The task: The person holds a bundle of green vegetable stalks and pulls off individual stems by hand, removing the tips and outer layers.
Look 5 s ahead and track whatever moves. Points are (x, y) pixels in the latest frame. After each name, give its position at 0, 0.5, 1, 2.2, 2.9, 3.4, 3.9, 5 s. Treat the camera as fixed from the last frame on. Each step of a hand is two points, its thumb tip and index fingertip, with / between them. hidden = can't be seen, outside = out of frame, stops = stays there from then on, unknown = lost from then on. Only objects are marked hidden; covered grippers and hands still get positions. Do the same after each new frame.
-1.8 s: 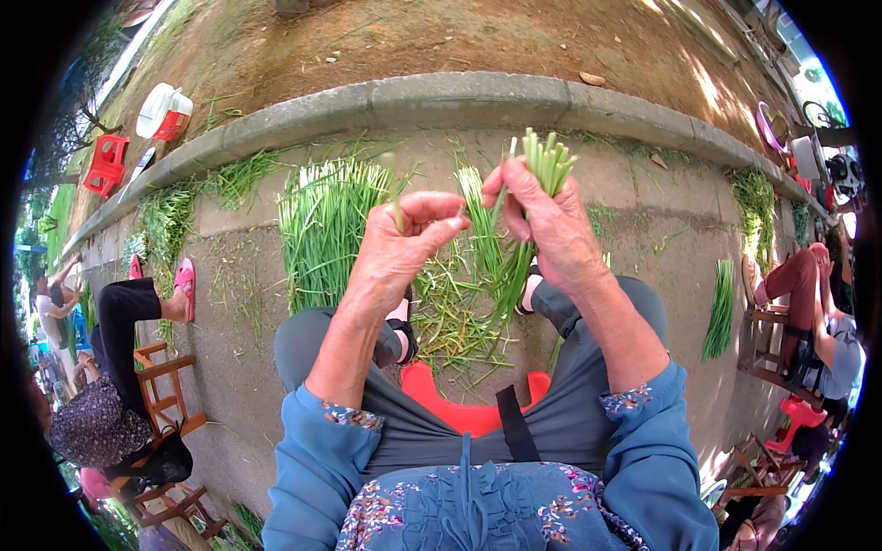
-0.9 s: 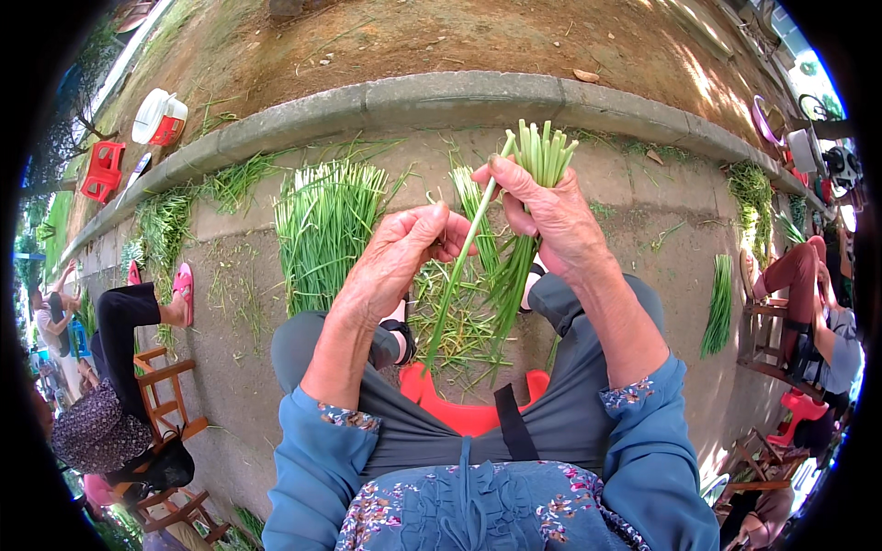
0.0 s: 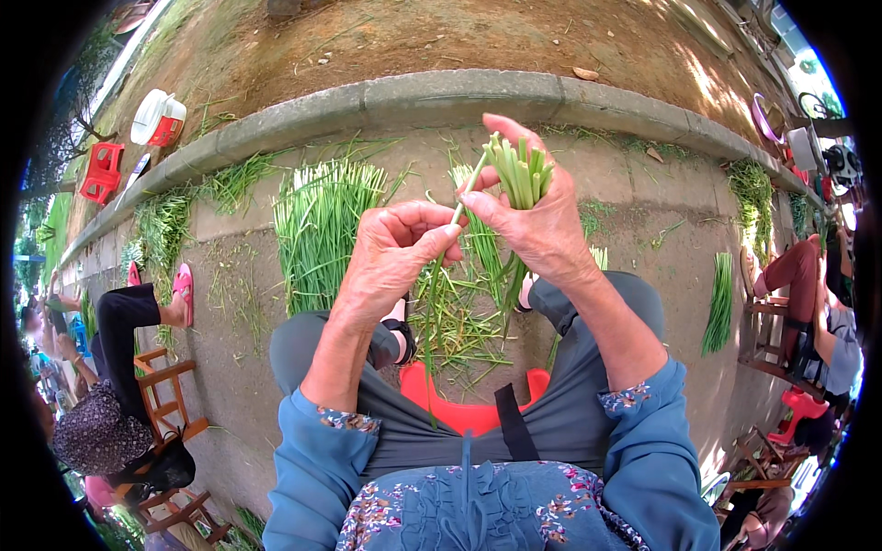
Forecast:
bundle of green stalks: (524, 204) (544, 190) (538, 196) (539, 198) (548, 189) (538, 193) (540, 184) (526, 207)
single green stalk: (444, 248) (442, 244) (440, 244) (440, 242) (440, 242) (436, 239) (438, 238) (428, 234)
left hand: (453, 230)/(462, 221) (453, 231)/(464, 224) (449, 225)/(464, 224) (451, 229)/(456, 223) (451, 229)/(454, 224) (447, 225)/(451, 219) (448, 227)/(450, 219) (441, 220)/(439, 209)
right hand: (473, 194)/(484, 132) (495, 171)/(498, 138) (491, 175)/(496, 129) (496, 178)/(500, 137) (508, 159)/(506, 135) (487, 173)/(495, 144) (504, 156)/(504, 141) (485, 183)/(483, 189)

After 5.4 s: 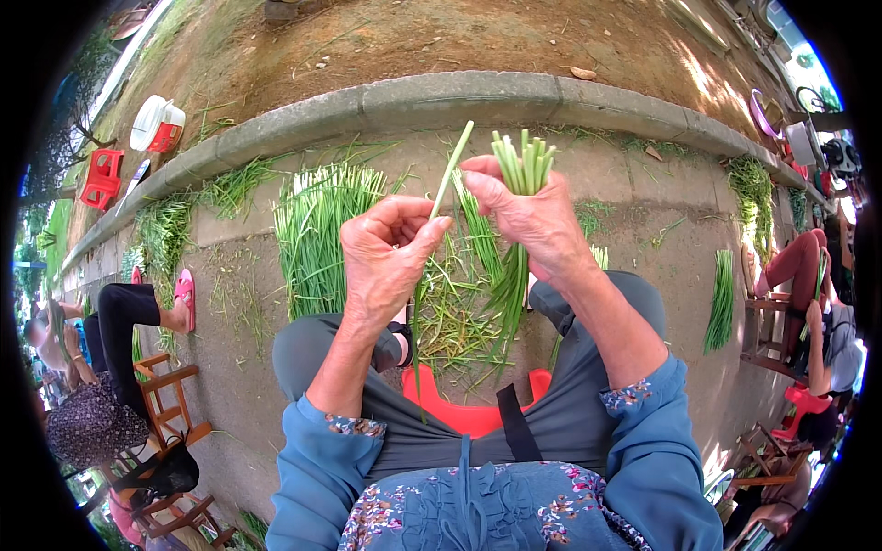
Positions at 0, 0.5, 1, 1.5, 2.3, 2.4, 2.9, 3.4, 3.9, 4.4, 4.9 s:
single green stalk: (426, 237) (446, 237) (447, 233) stops
left hand: (444, 223)/(438, 212) (450, 233)/(466, 216) (451, 226)/(459, 211) (453, 229)/(458, 212) (452, 227)/(457, 216) stops
right hand: (473, 176)/(471, 177) (490, 165)/(483, 163) (468, 197)/(458, 186) (480, 182)/(464, 177) (480, 178)/(466, 170) (480, 180)/(466, 171) (480, 181)/(464, 175) (486, 179)/(469, 180) (492, 173)/(471, 176) (489, 174)/(468, 174) (479, 180)/(464, 177)

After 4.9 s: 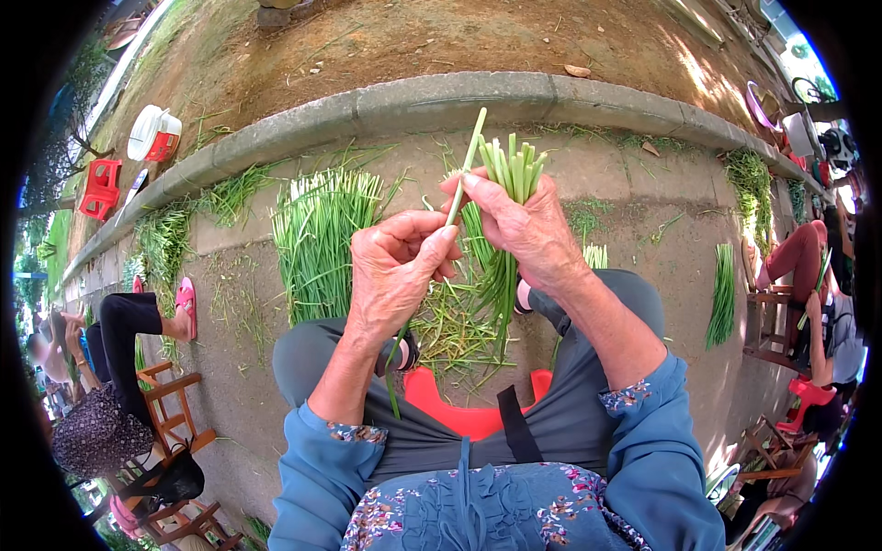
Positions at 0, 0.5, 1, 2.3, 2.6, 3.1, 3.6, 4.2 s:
bundle of green stalks: (513, 209) (514, 206) (516, 204) (535, 194) (502, 216) (507, 216) stops
single green stalk: (444, 237) (434, 241) (431, 242) (417, 234) (423, 235) (432, 236) stops
left hand: (449, 232)/(453, 224) (446, 230)/(447, 223) (437, 231)/(442, 222) (425, 218)/(435, 224) (436, 222)/(443, 231) (442, 224)/(450, 231) stops
right hand: (467, 184)/(453, 181) (462, 190)/(472, 191) (477, 193)/(482, 195) (491, 168)/(487, 157) (454, 206)/(445, 196) (463, 197)/(446, 197) (465, 195)/(448, 194) (467, 190)/(451, 188)

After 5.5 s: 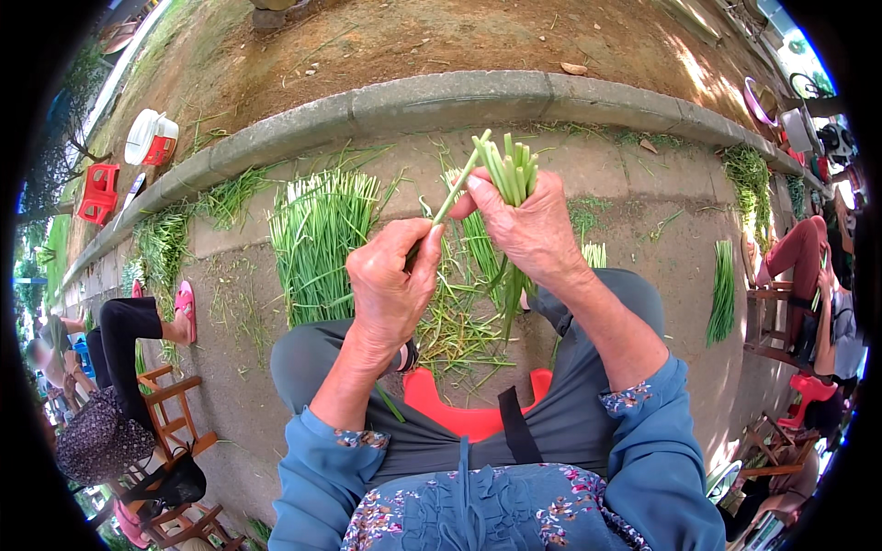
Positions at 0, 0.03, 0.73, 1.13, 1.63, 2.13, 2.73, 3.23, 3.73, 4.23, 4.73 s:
bundle of green stalks: (514, 204) (514, 204) (523, 198) (520, 204) (508, 221) (487, 223) (486, 226) (490, 223) (495, 221) (500, 215) (501, 212)
left hand: (437, 232)/(430, 230) (437, 232)/(430, 230) (443, 228)/(447, 234) (442, 230)/(443, 228) (429, 221)/(442, 223) (434, 218)/(429, 220) (424, 208)/(429, 220) (426, 220)/(418, 224) (442, 230)/(433, 227) (442, 224)/(432, 227) (437, 223)/(430, 227)
right hand: (474, 182)/(468, 195) (474, 182)/(469, 196) (482, 180)/(472, 185) (474, 194)/(477, 197) (466, 209)/(462, 215) (452, 222)/(461, 231) (446, 226)/(453, 235) (450, 220)/(446, 216) (463, 209)/(453, 212) (462, 202)/(448, 193) (462, 200)/(455, 200)

